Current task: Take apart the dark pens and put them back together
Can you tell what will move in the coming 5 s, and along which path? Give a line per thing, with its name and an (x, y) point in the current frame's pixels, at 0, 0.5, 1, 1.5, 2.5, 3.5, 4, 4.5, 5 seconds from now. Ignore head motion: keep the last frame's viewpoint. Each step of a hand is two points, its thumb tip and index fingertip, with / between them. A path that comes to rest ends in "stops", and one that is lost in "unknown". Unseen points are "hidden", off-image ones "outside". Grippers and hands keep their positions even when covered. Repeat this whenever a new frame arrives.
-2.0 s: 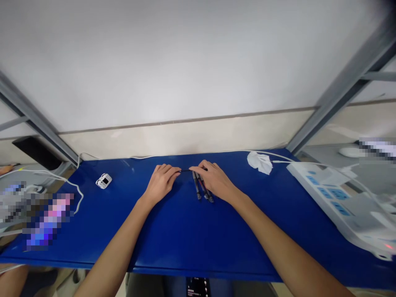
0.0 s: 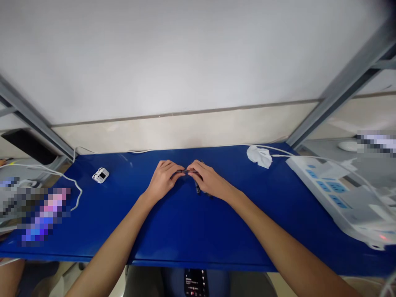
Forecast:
dark pen: (186, 172) (187, 172) (186, 171) (186, 173) (188, 171) (224, 160) (230, 163) stops
right hand: (191, 172)/(187, 172) (190, 173)/(187, 173) (190, 173)/(188, 173) (190, 174)/(188, 174) (192, 172)/(189, 172) (234, 140)/(231, 154) (245, 144)/(242, 158) (240, 144)/(240, 158) (241, 142)/(238, 157)

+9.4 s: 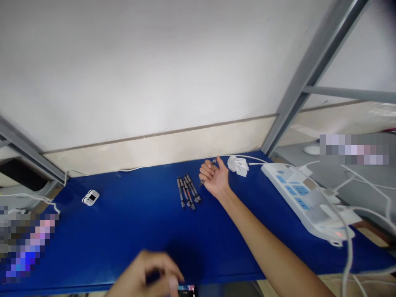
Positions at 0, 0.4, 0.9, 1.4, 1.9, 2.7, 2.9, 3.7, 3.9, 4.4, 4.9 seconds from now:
dark pen: (208, 173) (210, 176) (210, 174) (208, 175) (208, 176) (208, 168) (198, 164) (193, 191) (195, 187) (193, 178) (179, 173)
dark pen: (194, 188) (194, 188) (194, 188) (194, 188) (194, 188) (194, 188) (194, 188) (194, 188) (194, 188) (204, 189) (220, 189)
right hand: (216, 155)/(215, 166) (218, 158)/(219, 169) (220, 156)/(219, 168) (217, 158)/(218, 168) (216, 158)/(218, 169) (217, 155)/(214, 161) (212, 151)/(204, 158) (195, 195)/(191, 181) (201, 192)/(199, 184) (212, 190)/(203, 188) (221, 184)/(224, 183)

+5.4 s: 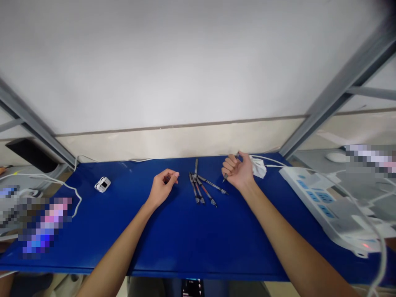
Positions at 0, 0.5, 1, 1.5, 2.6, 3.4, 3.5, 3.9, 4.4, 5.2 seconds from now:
dark pen: (196, 169) (196, 169) (196, 169) (196, 169) (209, 169) (222, 164) (223, 161) (223, 159) (218, 170) (210, 187)
dark pen: (232, 167) (237, 169) (234, 161) (216, 181) hidden (220, 189) (220, 189) (220, 189) (220, 189) (208, 190)
left hand: (178, 173)/(178, 177) (180, 174)/(179, 178) (181, 176)/(180, 180) (181, 176)/(180, 180) (181, 176)/(181, 180) (182, 176)/(181, 181) (182, 176)/(180, 181) (182, 176)/(181, 181) (182, 176)/(181, 181) (203, 213)/(202, 189)
right hand: (237, 149)/(238, 160) (246, 152)/(246, 163) (244, 146)/(237, 164) (212, 177)/(209, 178) (211, 173)/(206, 168) (219, 163)/(222, 166) (219, 161)/(219, 162) (219, 161)/(218, 161) (214, 168)/(217, 169) (203, 180)/(203, 175)

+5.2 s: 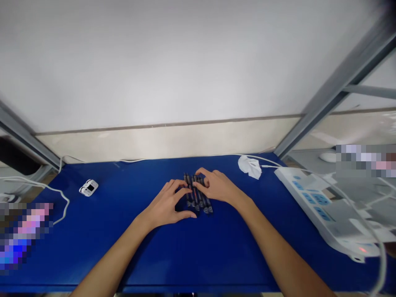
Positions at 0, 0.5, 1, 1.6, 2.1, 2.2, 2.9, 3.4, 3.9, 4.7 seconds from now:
dark pen with red ink: (196, 195) (193, 193) (193, 192) (193, 189) (193, 189) (193, 189) (193, 188) stops
dark pen: (199, 194) (195, 193) (196, 193) (197, 190) (197, 189) (197, 190) (197, 189) stops
left hand: (196, 219)/(195, 192) (197, 217)/(202, 194) (199, 215)/(203, 196) (197, 221)/(202, 191) (195, 210)/(199, 192) (195, 209)/(199, 191) (196, 208)/(199, 193) (198, 210)/(198, 188) (199, 212)/(202, 188) (198, 208)/(201, 187)
right hand: (197, 182)/(197, 177) (195, 177)/(195, 171) (200, 203)/(196, 178) (204, 212)/(195, 193) (205, 208)/(196, 194) (204, 208)/(196, 193) (203, 207)/(196, 194) (204, 206)/(197, 192) (205, 206)/(199, 194) (203, 202)/(196, 191)

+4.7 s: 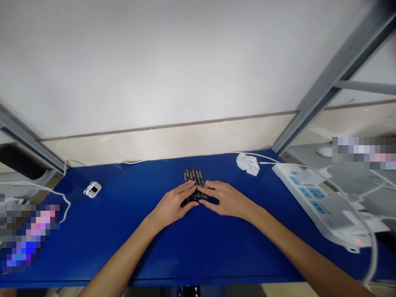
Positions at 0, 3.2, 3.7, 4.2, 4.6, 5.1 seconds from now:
dark pen: (186, 185) (176, 180) (158, 164) (170, 163) (183, 167) (172, 176)
left hand: (197, 205)/(200, 185) (172, 182)/(174, 179) (162, 171)/(162, 168) (170, 173)/(173, 172) (165, 169)/(169, 163) (168, 173)/(166, 172)

